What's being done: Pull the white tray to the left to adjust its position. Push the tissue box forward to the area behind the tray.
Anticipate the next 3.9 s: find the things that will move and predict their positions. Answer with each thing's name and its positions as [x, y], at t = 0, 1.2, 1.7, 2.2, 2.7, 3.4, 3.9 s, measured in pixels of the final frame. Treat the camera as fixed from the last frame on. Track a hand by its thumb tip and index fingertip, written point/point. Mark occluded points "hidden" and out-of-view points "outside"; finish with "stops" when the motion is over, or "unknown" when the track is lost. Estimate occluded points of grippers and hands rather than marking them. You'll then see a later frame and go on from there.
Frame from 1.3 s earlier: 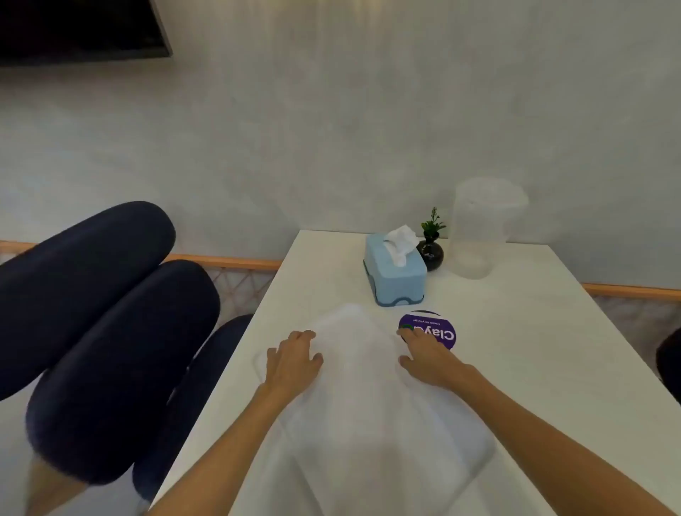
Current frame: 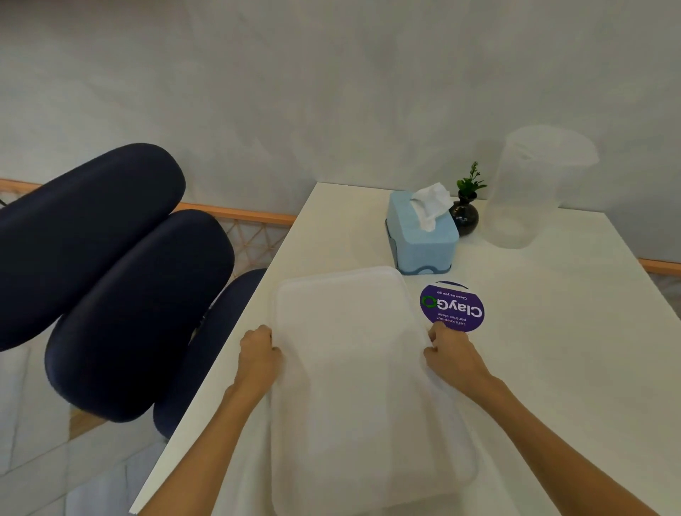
white plastic tray: [360, 383] [352, 350] [335, 344] stops
light blue tissue box: [421, 231] [421, 231] [421, 231] [425, 230] [430, 232] [385, 184] [352, 188]
left hand: [265, 351]/[273, 349] [260, 281]/[268, 279] [326, 213]/[324, 206] [391, 189]/[387, 199] [409, 181]/[414, 201] [345, 171]/[346, 178] [324, 175]/[321, 187]
right hand: [432, 349]/[434, 345] [381, 326]/[389, 324] [421, 280]/[436, 274] [420, 249]/[453, 248] [432, 237]/[461, 246] [417, 167]/[433, 169] [385, 170]/[386, 183]

